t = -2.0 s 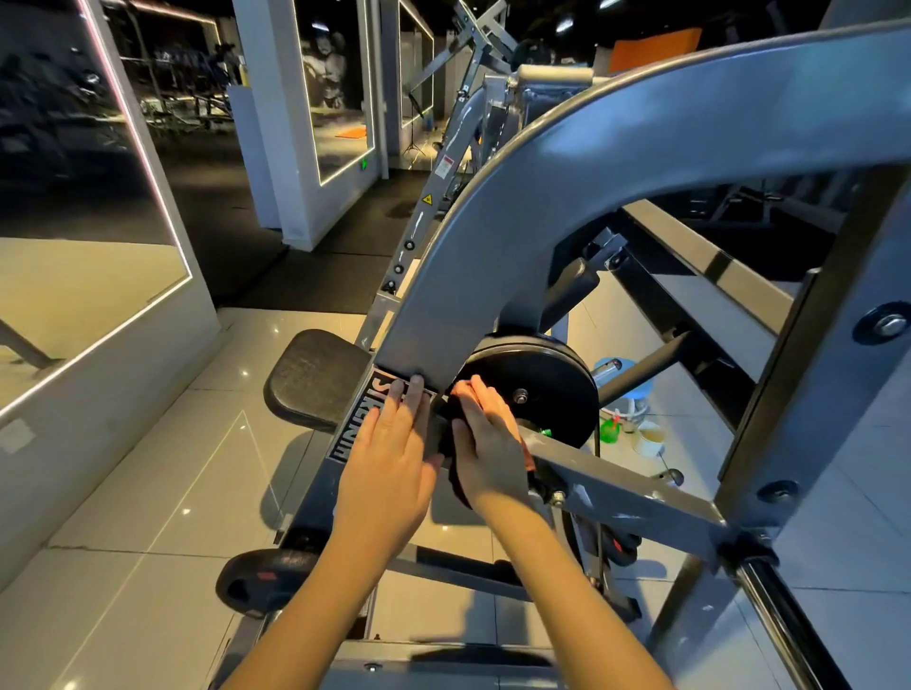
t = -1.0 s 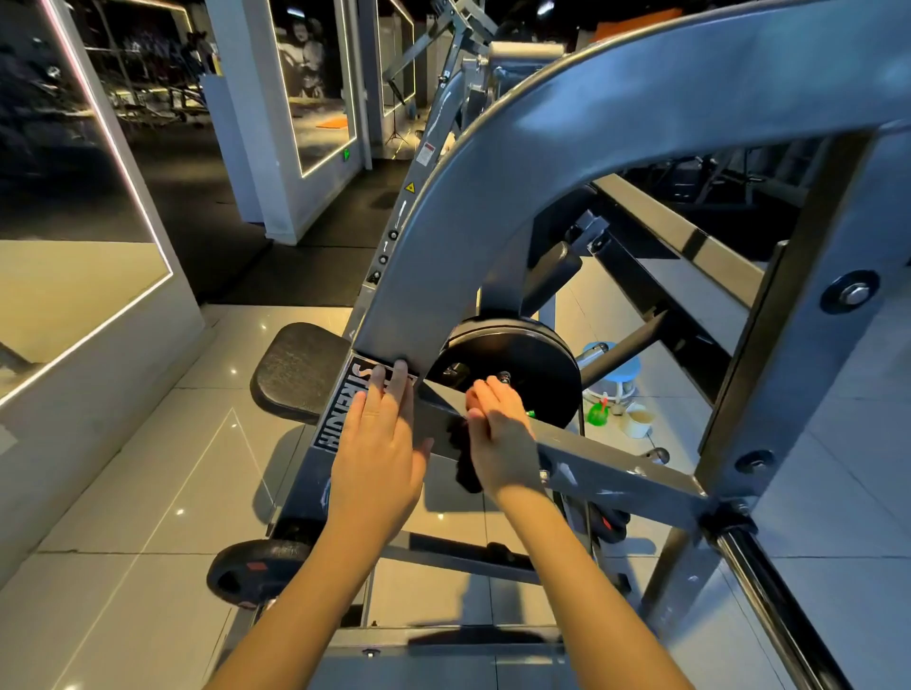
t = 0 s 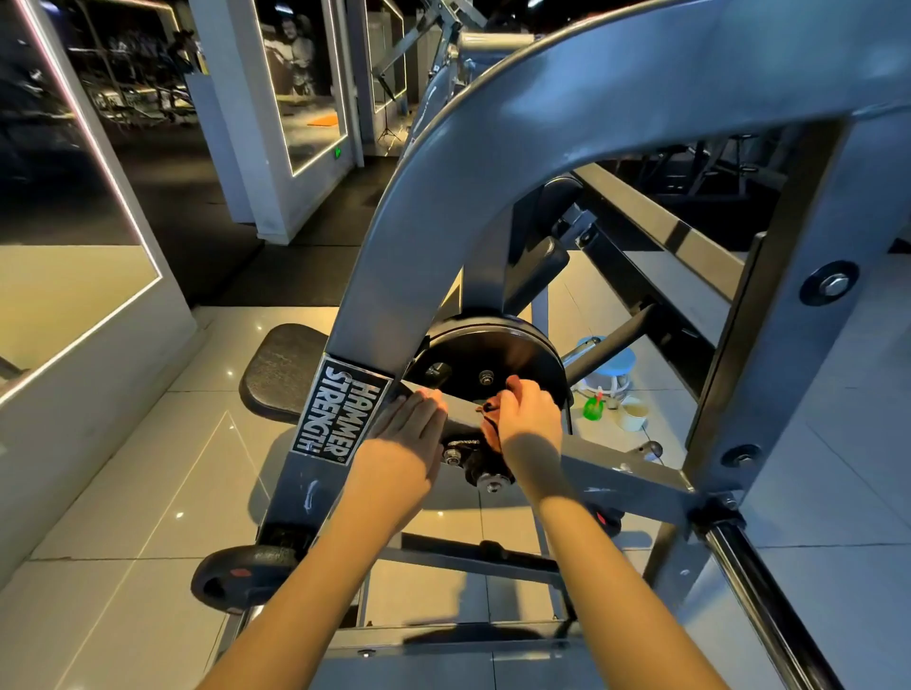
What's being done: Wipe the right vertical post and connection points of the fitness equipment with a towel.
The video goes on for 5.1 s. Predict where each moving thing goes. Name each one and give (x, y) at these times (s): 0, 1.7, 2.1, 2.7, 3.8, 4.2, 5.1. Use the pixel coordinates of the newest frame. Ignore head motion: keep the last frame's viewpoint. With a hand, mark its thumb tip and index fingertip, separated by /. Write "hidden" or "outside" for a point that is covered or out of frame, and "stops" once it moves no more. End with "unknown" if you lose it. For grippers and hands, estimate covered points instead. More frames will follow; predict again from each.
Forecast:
reddish-brown towel: (501, 425) hidden hidden (540, 460) (538, 464) (562, 472) (600, 477)

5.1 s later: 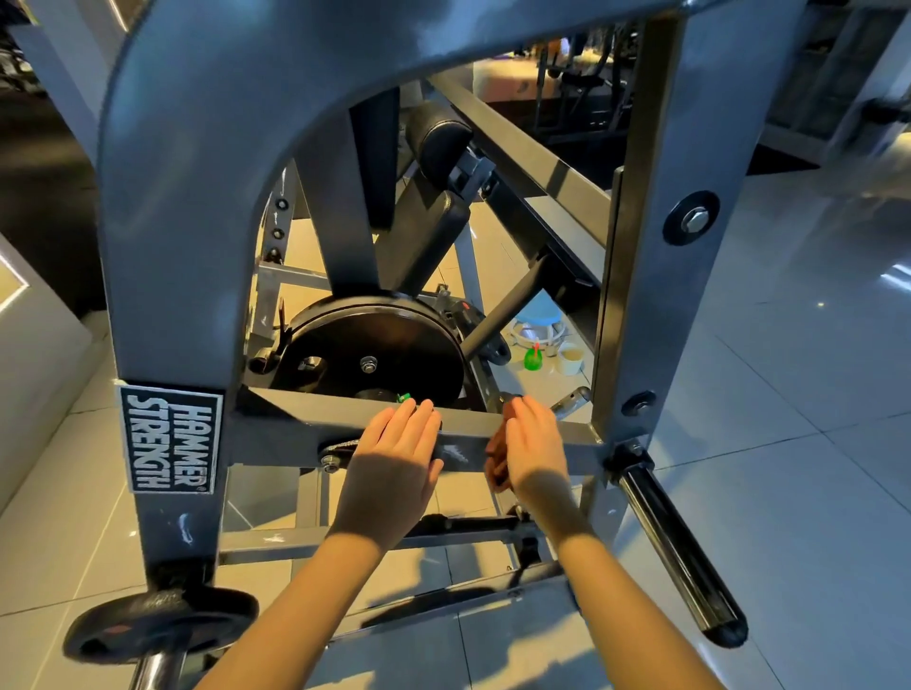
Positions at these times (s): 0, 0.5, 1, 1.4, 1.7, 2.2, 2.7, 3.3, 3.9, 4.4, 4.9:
reddish-brown towel: (507, 448) (511, 452) (515, 456) (484, 454) (466, 452) (452, 440) (418, 450) (400, 443) (410, 449) (359, 436) (377, 440)

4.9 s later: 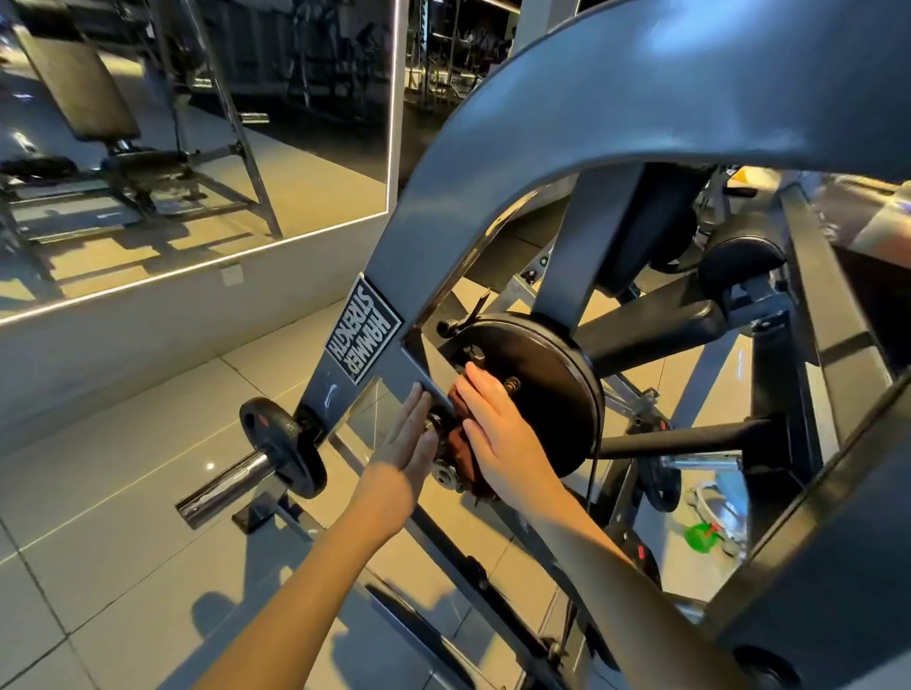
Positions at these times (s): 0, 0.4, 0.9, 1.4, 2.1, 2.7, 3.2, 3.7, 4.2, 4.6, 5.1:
reddish-brown towel: (468, 440) (498, 474) (515, 491) (548, 544) (542, 518) (545, 508) (546, 505) (578, 548) (563, 543) (593, 579) (565, 565)
left hand: (442, 429)/(431, 386) (454, 447)/(438, 397) (465, 476)/(444, 438) (489, 483)/(510, 443) (489, 479)/(509, 449) (494, 484)/(511, 450) (497, 475)/(512, 446) (530, 475)/(540, 433) (524, 484)/(537, 453) (545, 510)/(591, 479) (545, 508)/(592, 481)
right hand: (467, 415)/(462, 373) (497, 468)/(496, 419) (507, 492)/(520, 438) (543, 539)/(575, 512) (535, 514)/(564, 508) (536, 494)/(561, 485) (528, 494)/(554, 485) (574, 539)/(609, 541) (557, 535)/(602, 543) (587, 563)/(634, 608) (579, 548)/(616, 613)

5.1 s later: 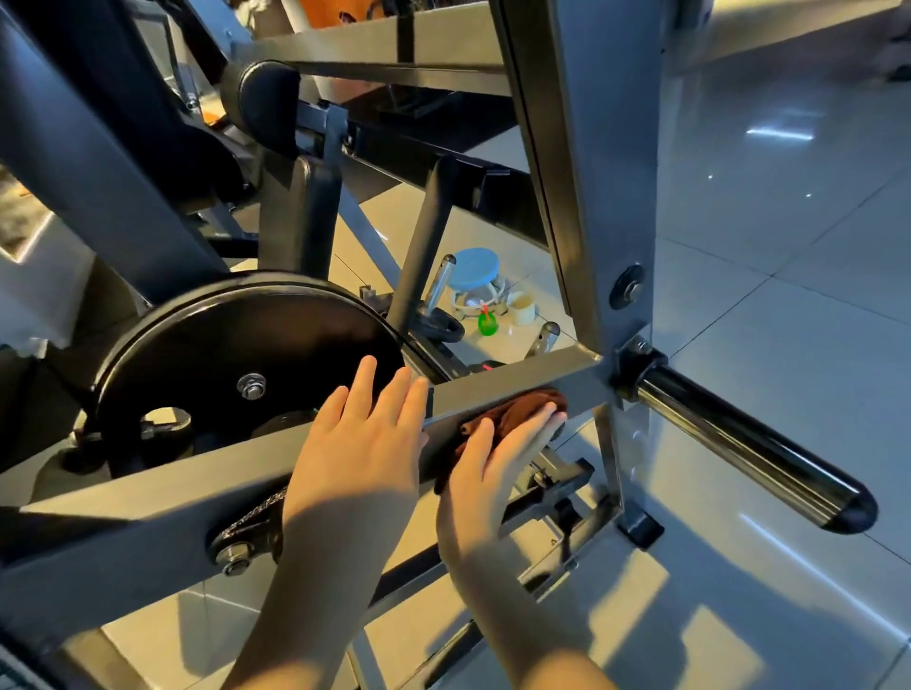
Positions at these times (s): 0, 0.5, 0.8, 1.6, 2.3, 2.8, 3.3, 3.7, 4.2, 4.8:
reddish-brown towel: (501, 428) (551, 401) (551, 401) (553, 402) (525, 409) (474, 421) (414, 435) (337, 507) (200, 528) (119, 602)
right hand: (490, 403)/(561, 395) (547, 385)/(602, 376) (550, 386)/(605, 372) (547, 384)/(597, 368) (501, 397)/(549, 359) unknown

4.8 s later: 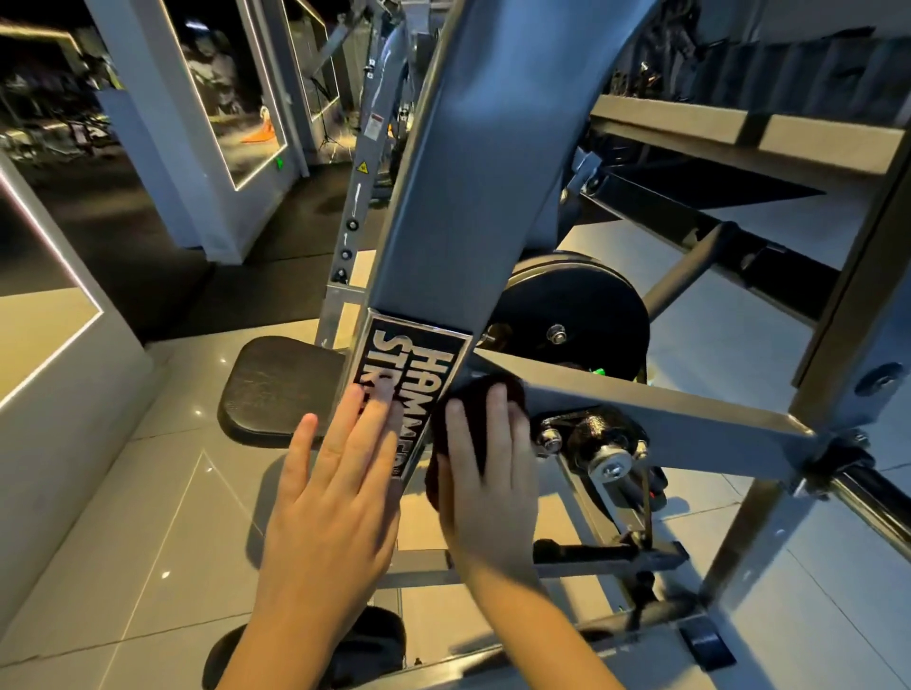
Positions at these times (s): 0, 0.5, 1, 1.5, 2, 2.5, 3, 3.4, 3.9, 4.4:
reddish-brown towel: (481, 430) (473, 448) (395, 403) (400, 414) (389, 484) (361, 529) (369, 523) (378, 540) (386, 522) (366, 526)
left hand: (406, 483)/(385, 413) (373, 504)/(362, 419) (354, 512)/(341, 452) (337, 533)/(322, 463) (317, 566)/(306, 510) (304, 596)/(294, 530) (296, 610)/(289, 542) (298, 602)/(287, 541) stops
right hand: (435, 454)/(461, 392) (444, 480)/(434, 417) (386, 436)/(361, 388) (374, 436)/(366, 387) (360, 516)/(339, 484) (338, 562)/(328, 511) (347, 546)/(321, 515) (364, 567)/(335, 543) (388, 527)/(339, 526) (364, 549)/(326, 534)

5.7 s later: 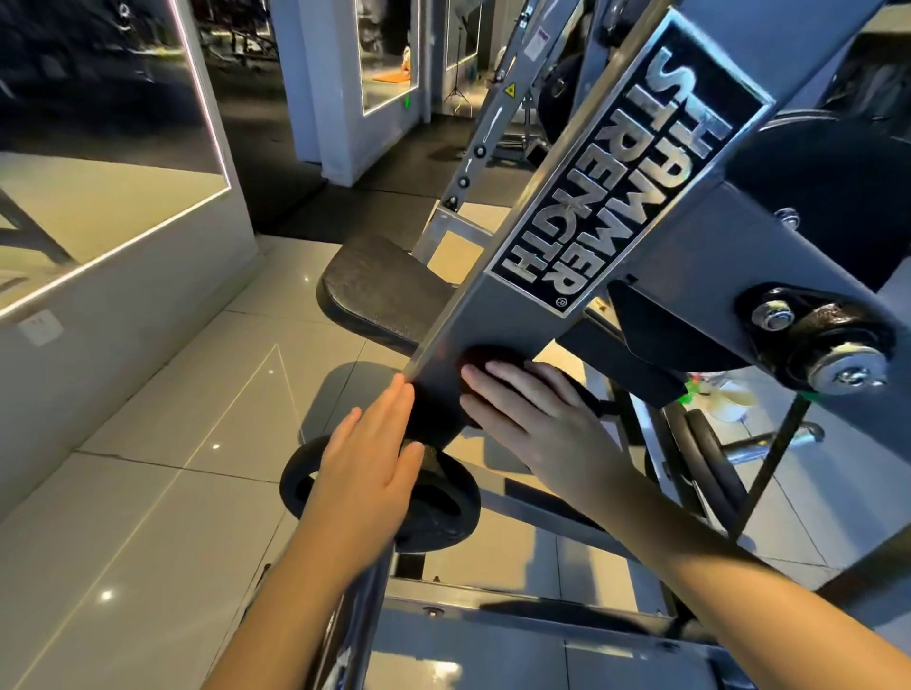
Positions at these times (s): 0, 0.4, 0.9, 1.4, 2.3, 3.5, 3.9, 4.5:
reddish-brown towel: (520, 388) (461, 542) (342, 617) (354, 570) (324, 587) (364, 567) (363, 569) (341, 635)
left hand: (415, 427)/(411, 363) (386, 465)/(395, 405) (354, 483)/(379, 426) (356, 482)/(384, 431) (354, 478)/(383, 426) (349, 476)/(384, 427) (353, 477)/(381, 422) (354, 484)/(381, 425)
right hand: (503, 402)/(470, 381) (469, 503)/(447, 468) (334, 583)/(380, 527) (342, 541)/(398, 523) (275, 606)/(302, 559) (330, 560)/(371, 553) (330, 564)/(360, 561) (298, 635)/(342, 598)

